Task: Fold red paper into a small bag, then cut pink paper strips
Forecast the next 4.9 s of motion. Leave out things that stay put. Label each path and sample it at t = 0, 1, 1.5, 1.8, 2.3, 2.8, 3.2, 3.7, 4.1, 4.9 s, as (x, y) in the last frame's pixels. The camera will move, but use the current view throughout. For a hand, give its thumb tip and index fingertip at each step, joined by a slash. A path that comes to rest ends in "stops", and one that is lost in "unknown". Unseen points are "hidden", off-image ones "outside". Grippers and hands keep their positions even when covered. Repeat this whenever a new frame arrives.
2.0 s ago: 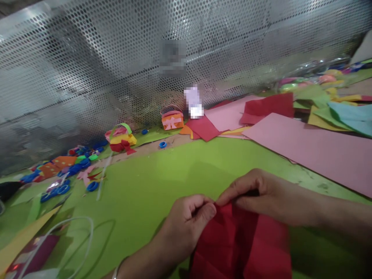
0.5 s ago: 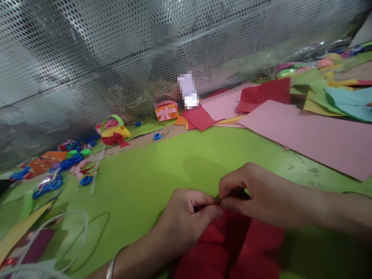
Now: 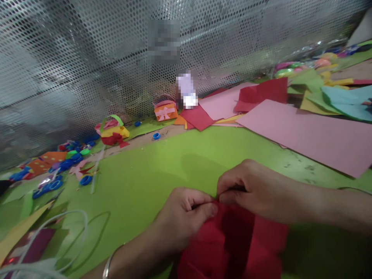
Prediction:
creased red paper sheet: (234, 242) (237, 225) (238, 223) (240, 226) (236, 222) (228, 225) (231, 220) (231, 225) (232, 225) (233, 231)
left hand: (222, 210)/(210, 229) (208, 189)/(207, 183) (210, 192)/(207, 188) (207, 184)/(204, 182) (203, 180)/(198, 184) (209, 189)/(203, 185) (199, 185)/(200, 179) (201, 181)/(202, 184) (209, 201)/(209, 188) (203, 197)/(212, 197)
right hand: (222, 196)/(228, 211) (214, 187)/(205, 176) (216, 186)/(210, 182) (215, 189)/(207, 184) (211, 183)/(209, 182) (214, 191)/(201, 187) (211, 190)/(205, 180) (205, 186)/(208, 195) (203, 185)/(211, 195) (211, 192)/(210, 198)

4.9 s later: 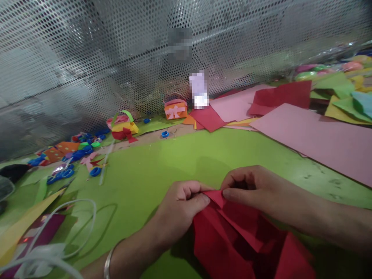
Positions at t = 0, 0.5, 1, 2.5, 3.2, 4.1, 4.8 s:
creased red paper sheet: (244, 239) (244, 239) (234, 247) (228, 235) (218, 237) (239, 239) (235, 241)
left hand: (213, 200)/(222, 200) (218, 192)/(216, 211) (216, 197)/(215, 212) (210, 202)/(216, 189) (217, 212)/(219, 201) (218, 207)/(213, 190) (200, 208)/(220, 213)
right hand: (221, 195)/(219, 201) (218, 193)/(219, 203) (222, 201)/(232, 213) (225, 184)/(221, 187) (219, 237)/(221, 208) (236, 187)/(244, 198) (223, 195)/(232, 212)

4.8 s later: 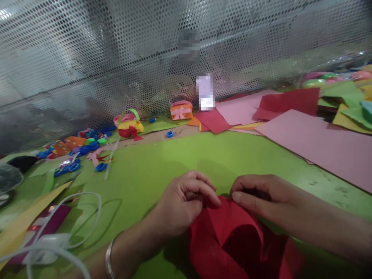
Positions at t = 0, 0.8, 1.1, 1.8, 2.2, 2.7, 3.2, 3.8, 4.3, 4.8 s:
creased red paper sheet: (238, 240) (237, 243) (236, 240) (237, 253) (241, 260) (242, 257) (239, 257) (245, 260) (247, 259) (245, 250)
left hand: (205, 206)/(224, 211) (209, 207)/(223, 208) (217, 184)/(219, 199) (224, 221)/(231, 215) (229, 208)/(236, 208) (239, 233)/(230, 207) (225, 209)/(222, 206) (231, 216)/(225, 214) (232, 215)/(229, 212) (217, 205)/(222, 208)
right hand: (227, 195)/(236, 213) (231, 201)/(240, 218) (230, 202)/(240, 221) (251, 221)/(238, 229) (238, 206)/(233, 215) (239, 197)/(235, 206) (247, 213)/(246, 215) (249, 207)/(248, 217) (245, 204)/(259, 225) (237, 193)/(242, 207)

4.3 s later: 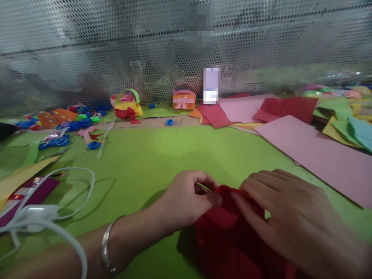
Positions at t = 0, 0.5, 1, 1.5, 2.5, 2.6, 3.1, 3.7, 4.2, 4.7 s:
creased red paper sheet: (234, 236) (234, 229) (223, 225) (214, 219) (225, 226) (221, 226) (217, 220) (215, 222) (211, 221) (208, 219)
left hand: (224, 200)/(221, 197) (211, 191)/(217, 193) (208, 171)/(203, 172) (208, 185)/(206, 161) (220, 207)/(226, 201) (216, 205)/(223, 196) (217, 195)/(218, 189) (223, 198)/(224, 183) (207, 189)/(210, 183) (212, 184)/(210, 176)
right hand: (239, 190)/(248, 209) (233, 181)/(234, 194) (224, 193)/(235, 207) (218, 180)/(232, 196) (221, 180)/(234, 199) (221, 182)/(232, 200) (219, 194)/(232, 203) (219, 186)/(229, 203) (224, 177)/(226, 195) (223, 192)/(212, 172)

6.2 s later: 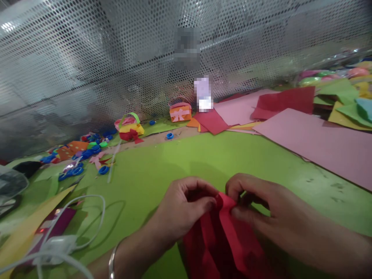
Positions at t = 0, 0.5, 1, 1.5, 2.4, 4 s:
creased red paper sheet: (224, 240) (224, 242) (223, 241) (226, 239) (234, 249) (236, 224)
left hand: (219, 204)/(218, 198) (224, 208)/(219, 201) (213, 203)/(214, 197) (214, 202)/(215, 201) (229, 215)/(228, 193) (215, 178)/(222, 207)
right hand: (234, 206)/(233, 210) (230, 205)/(230, 210) (228, 214)/(229, 216) (231, 214)/(246, 225) (231, 213)/(247, 232) (232, 182)/(228, 179)

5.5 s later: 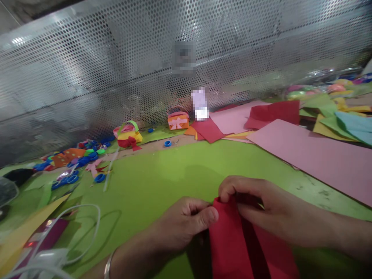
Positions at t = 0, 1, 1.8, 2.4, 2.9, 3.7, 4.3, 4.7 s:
creased red paper sheet: (244, 244) (254, 248) (234, 231) (234, 231) (246, 242) (233, 245) (231, 240) (233, 238)
left hand: (227, 208)/(214, 232) (229, 208)/(216, 202) (209, 224)/(213, 197) (207, 201)/(211, 199) (223, 215)/(223, 200) (218, 199)/(218, 207) (221, 202)/(214, 196) (224, 209)/(217, 204)
right hand: (241, 209)/(226, 210) (237, 210)/(225, 210) (228, 207)/(224, 208) (228, 207)/(214, 194) unknown

